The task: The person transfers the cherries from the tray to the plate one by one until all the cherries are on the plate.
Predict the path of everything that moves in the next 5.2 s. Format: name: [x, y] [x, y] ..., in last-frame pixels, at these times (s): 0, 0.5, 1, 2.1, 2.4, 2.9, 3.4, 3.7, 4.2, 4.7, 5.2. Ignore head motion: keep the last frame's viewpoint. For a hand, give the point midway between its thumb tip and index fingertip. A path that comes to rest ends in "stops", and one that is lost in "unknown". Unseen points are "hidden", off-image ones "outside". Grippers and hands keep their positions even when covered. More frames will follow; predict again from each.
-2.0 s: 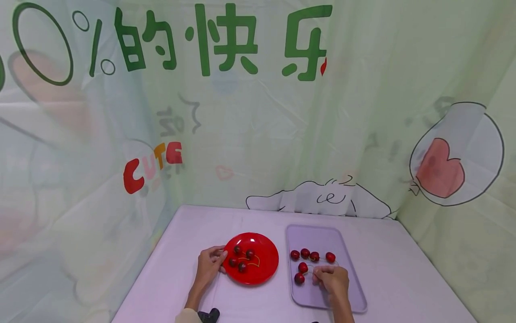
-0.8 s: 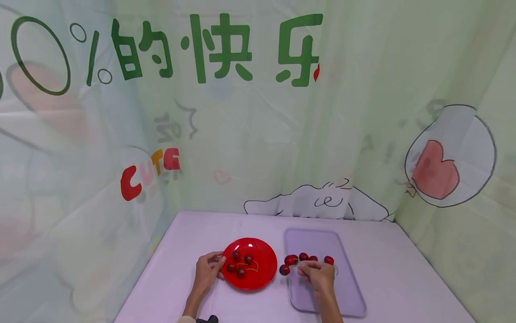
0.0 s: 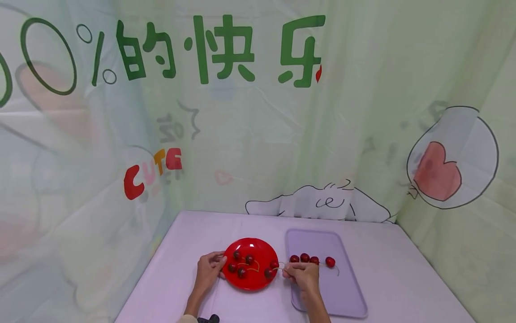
pair of red cherries: [271, 269] [266, 272] [263, 271] stops
right hand: [297, 265] [292, 266] [289, 265] [285, 263] [285, 264] [287, 263] [304, 260] [324, 260] [344, 265] [351, 271] [351, 268]

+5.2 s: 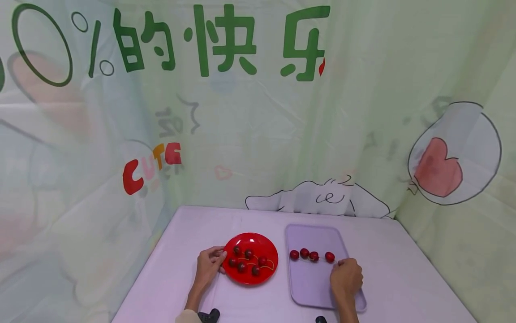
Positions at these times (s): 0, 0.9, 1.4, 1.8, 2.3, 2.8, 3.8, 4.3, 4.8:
red cherry: [330, 257] [330, 258] [331, 256] [327, 253] [317, 250] [310, 247] [291, 246] [283, 248] [277, 248]
right hand: [351, 264] [353, 267] [353, 263] [349, 261] [339, 256] [332, 253] [312, 251] [304, 253] [298, 254]

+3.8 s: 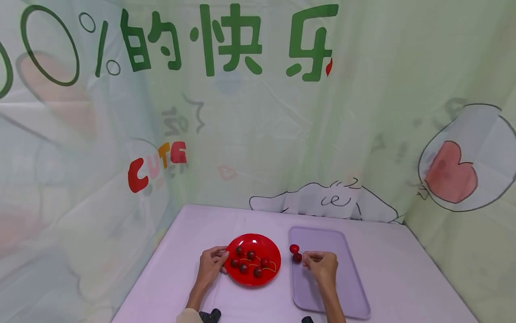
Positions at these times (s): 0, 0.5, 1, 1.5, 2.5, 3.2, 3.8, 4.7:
red cherry: [294, 249] [286, 251] [279, 250] [276, 252] [271, 255] stops
right hand: [316, 255] [307, 257] [301, 257] [297, 257] [292, 256] [290, 256] [289, 257] [309, 250]

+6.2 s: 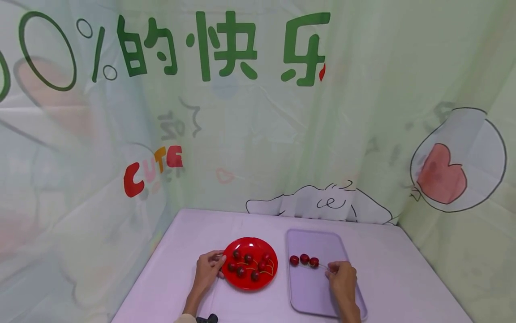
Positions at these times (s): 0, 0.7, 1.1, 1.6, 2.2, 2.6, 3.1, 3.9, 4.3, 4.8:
red cherry: [314, 262] [314, 262] [316, 261] [318, 259] [319, 257] [318, 255] [317, 252] [306, 248] [297, 246] [289, 245]
right hand: [340, 269] [340, 269] [341, 270] [341, 268] [343, 268] [342, 266] [340, 263] [329, 259] [320, 257] [312, 256]

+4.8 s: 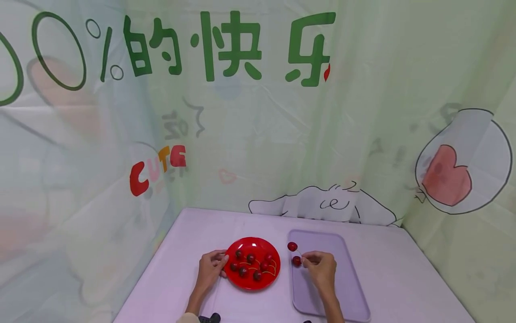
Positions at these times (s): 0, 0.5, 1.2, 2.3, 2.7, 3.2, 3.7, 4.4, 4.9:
red cherry: [292, 246] [280, 250] [272, 250] [262, 250] [260, 251] [259, 253] stops
right hand: [314, 257] [303, 261] [294, 259] [283, 256] [281, 256] [280, 256] [281, 256] [282, 256] [285, 256]

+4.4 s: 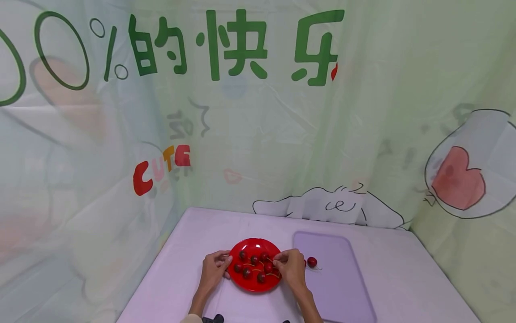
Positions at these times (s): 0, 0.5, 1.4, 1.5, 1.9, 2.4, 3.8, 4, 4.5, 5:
right hand: [286, 259] [290, 258] [321, 257] [325, 257] [333, 260] [333, 266] [337, 265] [337, 265] [336, 261] [329, 256]

